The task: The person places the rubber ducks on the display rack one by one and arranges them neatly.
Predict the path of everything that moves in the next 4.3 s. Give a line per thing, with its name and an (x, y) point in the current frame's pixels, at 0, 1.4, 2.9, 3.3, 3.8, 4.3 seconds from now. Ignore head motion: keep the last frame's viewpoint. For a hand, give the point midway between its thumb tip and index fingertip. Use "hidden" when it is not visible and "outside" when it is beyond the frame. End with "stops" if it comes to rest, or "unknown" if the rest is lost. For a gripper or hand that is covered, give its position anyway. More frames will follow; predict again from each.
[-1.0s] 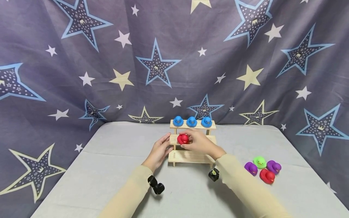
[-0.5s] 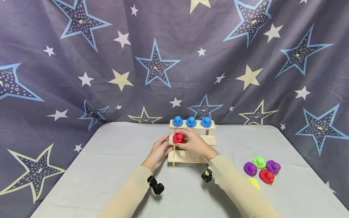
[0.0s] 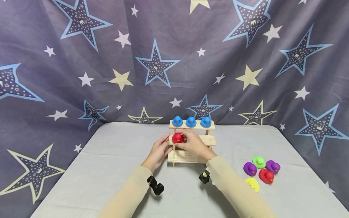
right hand: (172, 138) (178, 138) (217, 148) (227, 154) (237, 162) (241, 167)

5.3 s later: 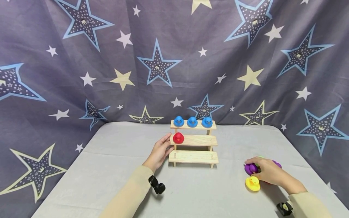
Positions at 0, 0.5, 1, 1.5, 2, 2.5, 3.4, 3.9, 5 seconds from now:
purple rubber duck: (251, 168) (251, 167) (248, 161) (241, 156) (223, 148) (207, 144) (193, 139) stops
right hand: (243, 169) (243, 167) (241, 162) (234, 156) (217, 148) (201, 144) (187, 139) stops

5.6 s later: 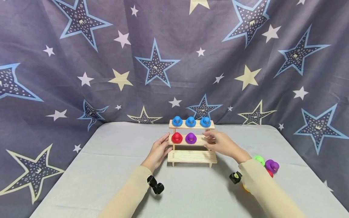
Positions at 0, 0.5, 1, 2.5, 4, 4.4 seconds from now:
green rubber duck: (259, 160) (259, 160) (259, 160) (258, 159) (257, 153) (254, 151)
right hand: (200, 139) (218, 140) (235, 143) (249, 160) (247, 154) (244, 151)

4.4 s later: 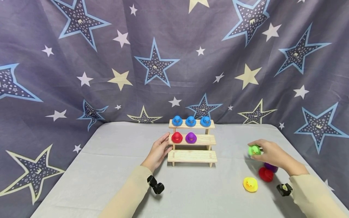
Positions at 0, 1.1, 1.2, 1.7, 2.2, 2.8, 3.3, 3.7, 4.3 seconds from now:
green rubber duck: (255, 150) (225, 142) (222, 142) (212, 139) (209, 139) stops
right hand: (245, 151) (218, 143) (215, 142) (206, 140) (204, 139) (203, 138) (202, 138) (203, 137) (210, 140)

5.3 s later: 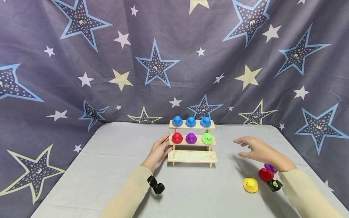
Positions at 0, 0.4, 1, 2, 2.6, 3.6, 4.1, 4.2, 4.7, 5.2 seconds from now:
yellow rubber duck: (250, 185) (250, 185) (250, 185) (250, 184) (250, 182) (241, 163) (226, 160) (221, 159) (199, 157) (184, 155)
right hand: (232, 148) (236, 155) (240, 172) (239, 185) (239, 185) (231, 165) (217, 161) (213, 160) (192, 158) (177, 156)

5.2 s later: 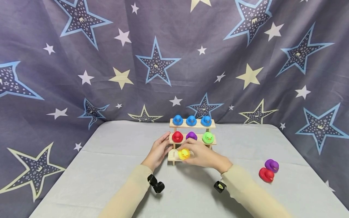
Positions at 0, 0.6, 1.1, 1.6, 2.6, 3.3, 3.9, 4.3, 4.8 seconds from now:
yellow rubber duck: (184, 154) (178, 155) stops
right hand: (177, 155) (172, 156) (171, 155) (170, 154) (176, 154) (196, 156) (218, 155) (233, 157) (248, 166)

